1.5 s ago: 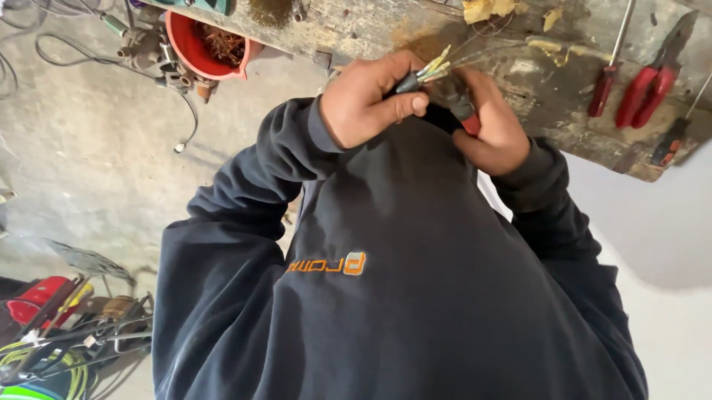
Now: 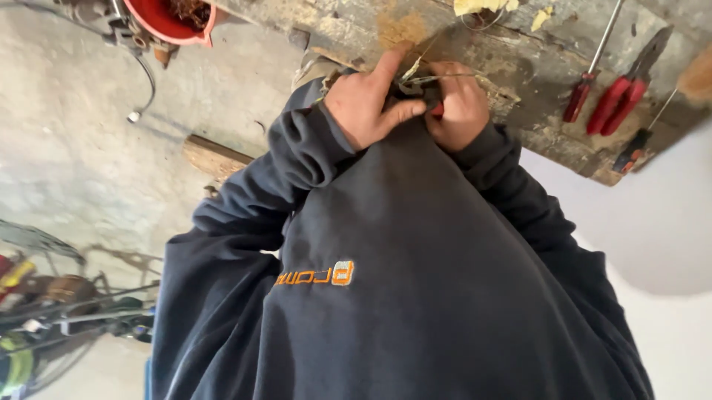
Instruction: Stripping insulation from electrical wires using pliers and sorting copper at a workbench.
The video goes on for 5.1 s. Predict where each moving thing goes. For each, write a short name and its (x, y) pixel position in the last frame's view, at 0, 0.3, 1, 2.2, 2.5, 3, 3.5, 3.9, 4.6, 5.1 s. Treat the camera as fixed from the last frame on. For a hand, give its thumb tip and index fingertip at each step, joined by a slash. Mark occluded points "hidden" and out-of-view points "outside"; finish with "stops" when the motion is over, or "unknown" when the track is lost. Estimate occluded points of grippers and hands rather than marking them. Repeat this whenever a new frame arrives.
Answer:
black multi-core cable: (400, 87) (395, 90) (387, 102) (390, 89) (393, 94) (392, 95) (394, 97) (401, 92) (406, 96) (409, 89)
red and black cutting pliers: (432, 100) (421, 107) (415, 125) (426, 107) (425, 112) (429, 111) (422, 112) (424, 112) (414, 119) (419, 105)
left hand: (418, 108)/(404, 58) (411, 98)/(401, 75) (409, 101)/(407, 95) (392, 104)/(410, 74) (412, 102)/(412, 81) (410, 102)/(415, 82) (406, 111)/(413, 52) (413, 109)/(421, 73) (414, 89)/(417, 96) (416, 92)/(422, 97)
right hand: (425, 103)/(428, 69) (414, 110)/(417, 76) (420, 131)/(417, 102) (425, 113)/(431, 95) (426, 123)/(427, 100) (429, 120)/(431, 100) (422, 124)/(430, 92) (414, 120)/(424, 102) (414, 120)/(418, 100) (417, 121)/(415, 103)

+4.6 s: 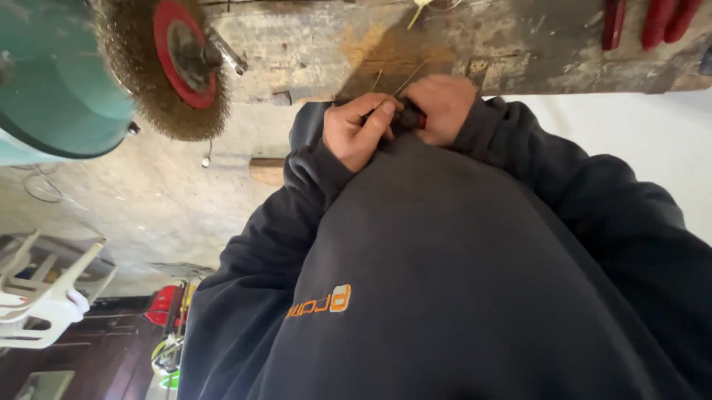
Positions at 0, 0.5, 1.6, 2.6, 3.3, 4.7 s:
black multi-core cable: (384, 111) (382, 105) (367, 108) (376, 109) (348, 126) (396, 158)
red and black cutting pliers: (411, 118) (411, 103) (419, 91) (426, 96) (459, 52) (457, 42)
left hand: (388, 103)/(398, 105) (390, 108)/(400, 106) (387, 115)/(383, 64) (396, 117)/(399, 81) (372, 132)/(369, 102) (311, 188)/(318, 159)
right hand: (412, 118)/(407, 98) (415, 118)/(406, 102) (424, 88)/(405, 52) (419, 98)/(415, 75) (460, 66)/(467, 28) (450, 151)/(483, 114)

